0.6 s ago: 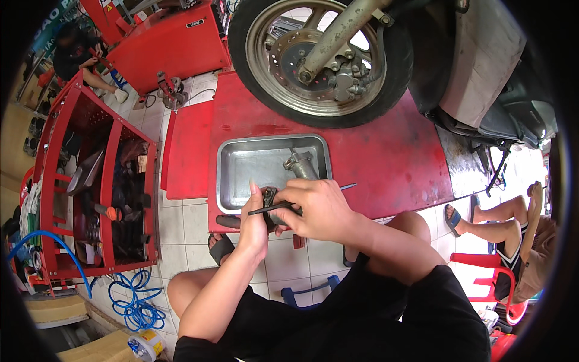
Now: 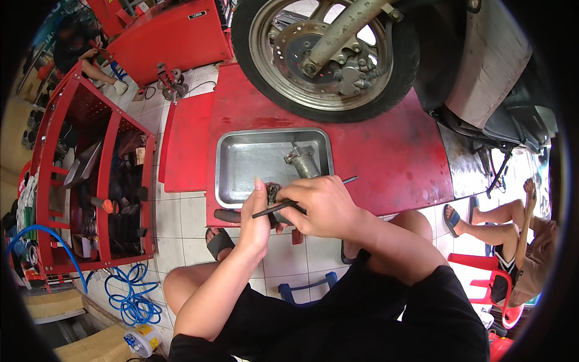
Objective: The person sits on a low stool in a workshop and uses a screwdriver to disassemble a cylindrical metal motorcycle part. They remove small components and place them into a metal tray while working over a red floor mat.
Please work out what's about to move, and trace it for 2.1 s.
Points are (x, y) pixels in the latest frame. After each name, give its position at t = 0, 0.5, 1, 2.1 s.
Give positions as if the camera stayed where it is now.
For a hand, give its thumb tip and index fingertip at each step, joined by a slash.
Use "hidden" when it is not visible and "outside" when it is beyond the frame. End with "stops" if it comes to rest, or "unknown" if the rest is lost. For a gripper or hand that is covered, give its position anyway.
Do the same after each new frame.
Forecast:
cylindrical metal starter motor: (280, 207) (283, 209) (292, 217) (293, 218)
long black screwdriver: (300, 199) (304, 199) (360, 174) (343, 227)
left hand: (254, 179)/(283, 192) (254, 181)/(284, 194) (265, 184)/(300, 197) (272, 186)/(301, 201)
right hand: (287, 211)/(286, 201) (291, 203)/(287, 192) (343, 180)/(338, 172) (325, 237)/(325, 230)

